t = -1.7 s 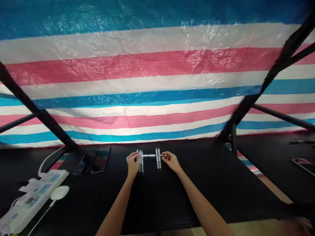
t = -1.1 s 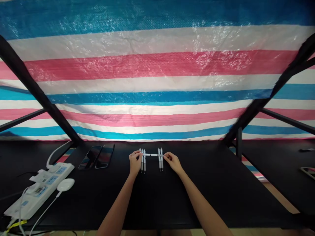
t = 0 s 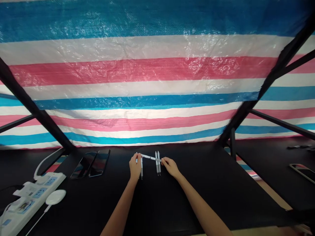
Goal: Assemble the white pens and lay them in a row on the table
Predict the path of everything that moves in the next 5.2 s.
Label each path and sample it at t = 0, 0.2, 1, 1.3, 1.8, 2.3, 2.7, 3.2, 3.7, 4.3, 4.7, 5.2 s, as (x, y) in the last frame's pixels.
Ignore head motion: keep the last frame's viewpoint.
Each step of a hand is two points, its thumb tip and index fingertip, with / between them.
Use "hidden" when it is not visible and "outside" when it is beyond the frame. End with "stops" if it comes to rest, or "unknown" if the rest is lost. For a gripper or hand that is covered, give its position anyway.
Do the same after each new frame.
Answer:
white pen with gray grip: (151, 158) (152, 157) (148, 166) (148, 167) (147, 168) (135, 164) (133, 167) (134, 167) (135, 165) (135, 165) (135, 161) (136, 156)
white pen with gray grip: (159, 163) (159, 163) (159, 163) (159, 163) (159, 163) (159, 163) (159, 163) (159, 163) (159, 163) (163, 164) (158, 157) (152, 163)
left hand: (140, 154)/(142, 157) (148, 152)/(144, 149) (148, 156)/(141, 147) (147, 156)/(146, 148) (148, 158)/(147, 151) (136, 154)/(131, 149) (133, 159)/(132, 154) (135, 159)/(136, 158) (135, 160)/(136, 157) (135, 159)/(136, 157) (141, 161)/(140, 153) (142, 161)/(145, 161)
right hand: (162, 158)/(163, 166) (161, 160)/(163, 167) (167, 153)/(166, 161) (167, 153)/(166, 161) (167, 154)/(166, 161) (167, 154)/(166, 161) (167, 154)/(166, 162) (166, 155)/(165, 162) (161, 163)/(160, 163) (163, 163)/(161, 164) (162, 160)/(158, 160) (160, 162)/(157, 159)

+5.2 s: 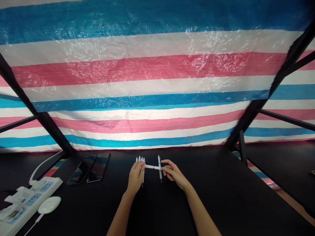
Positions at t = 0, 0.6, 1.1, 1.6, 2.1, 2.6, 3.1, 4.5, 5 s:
right hand: (163, 166)/(160, 163) (162, 165)/(159, 167) (165, 162)/(162, 163) (165, 163)/(163, 163) (166, 162)/(163, 162) stops

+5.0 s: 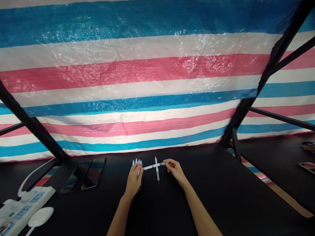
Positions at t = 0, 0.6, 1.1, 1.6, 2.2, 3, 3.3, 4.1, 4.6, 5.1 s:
left hand: (142, 168)/(144, 169) (137, 165)/(140, 170) (136, 164)/(139, 168) (138, 165)/(141, 168) (139, 164)/(142, 169) (139, 164)/(141, 168) (141, 166)/(143, 168) stops
right hand: (165, 162)/(163, 162) (169, 159)/(167, 159) (173, 157)/(170, 158) (171, 158)/(169, 159) (168, 159)/(166, 160) (171, 158)/(169, 159) (166, 161)/(164, 160) (165, 162)/(163, 168) (166, 161)/(166, 169) (166, 162)/(165, 160)

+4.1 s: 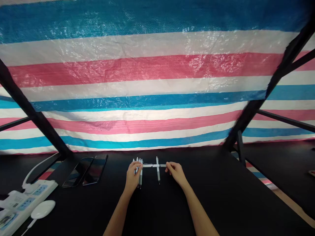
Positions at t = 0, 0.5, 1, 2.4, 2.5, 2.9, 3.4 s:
left hand: (142, 165)/(143, 166) (142, 165)/(143, 167) (142, 165)/(144, 167) (142, 166)/(143, 166) (142, 166)/(143, 165) (140, 164)/(140, 164) (139, 163)/(137, 161)
right hand: (166, 162)/(164, 168) (167, 161)/(167, 169) (168, 162)/(166, 160) (166, 160)/(171, 175) (166, 161)/(169, 174) (164, 163)/(166, 171) (163, 163)/(165, 176)

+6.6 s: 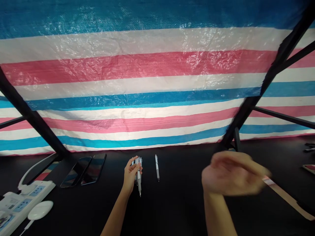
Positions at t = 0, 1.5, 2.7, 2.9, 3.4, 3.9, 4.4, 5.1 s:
white pen with gray grip: (139, 177) (131, 170) (130, 169) (131, 161) stops
white pen with gray grip: (157, 168) (157, 168) (158, 158) (159, 159) (154, 168) (153, 170) (151, 167) (150, 165)
left hand: (141, 162)/(139, 157) (134, 165)/(134, 165) (133, 164)/(133, 162) (137, 163)/(135, 156) (147, 169)/(149, 164) (146, 169)/(148, 169) (142, 165)/(142, 175) (140, 165)/(140, 166)
right hand: (222, 154)/(212, 146) (155, 170)/(155, 167) (163, 160)/(160, 160) (166, 159)/(164, 155) (161, 164)/(158, 160) (160, 166)/(158, 167) (158, 163)/(156, 158) (158, 160)/(158, 164)

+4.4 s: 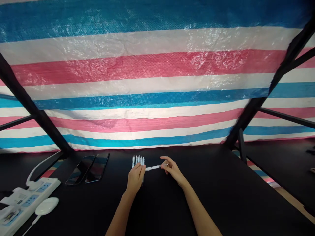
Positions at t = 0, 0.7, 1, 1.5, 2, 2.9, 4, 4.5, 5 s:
left hand: (145, 165)/(144, 174) (143, 164)/(143, 165) (142, 164)/(143, 163) (142, 165)/(142, 166) (146, 167)/(145, 164) (139, 163)/(141, 169) (137, 162)/(140, 168) (140, 163)/(142, 167) (140, 163)/(143, 167)
right hand: (161, 163)/(159, 158) (161, 160)/(160, 164) (161, 160)/(159, 162) (159, 165)/(158, 164) (163, 160)/(162, 161) (167, 158)/(165, 159) (170, 157)/(169, 159) (163, 164)/(161, 161) (163, 164)/(161, 161)

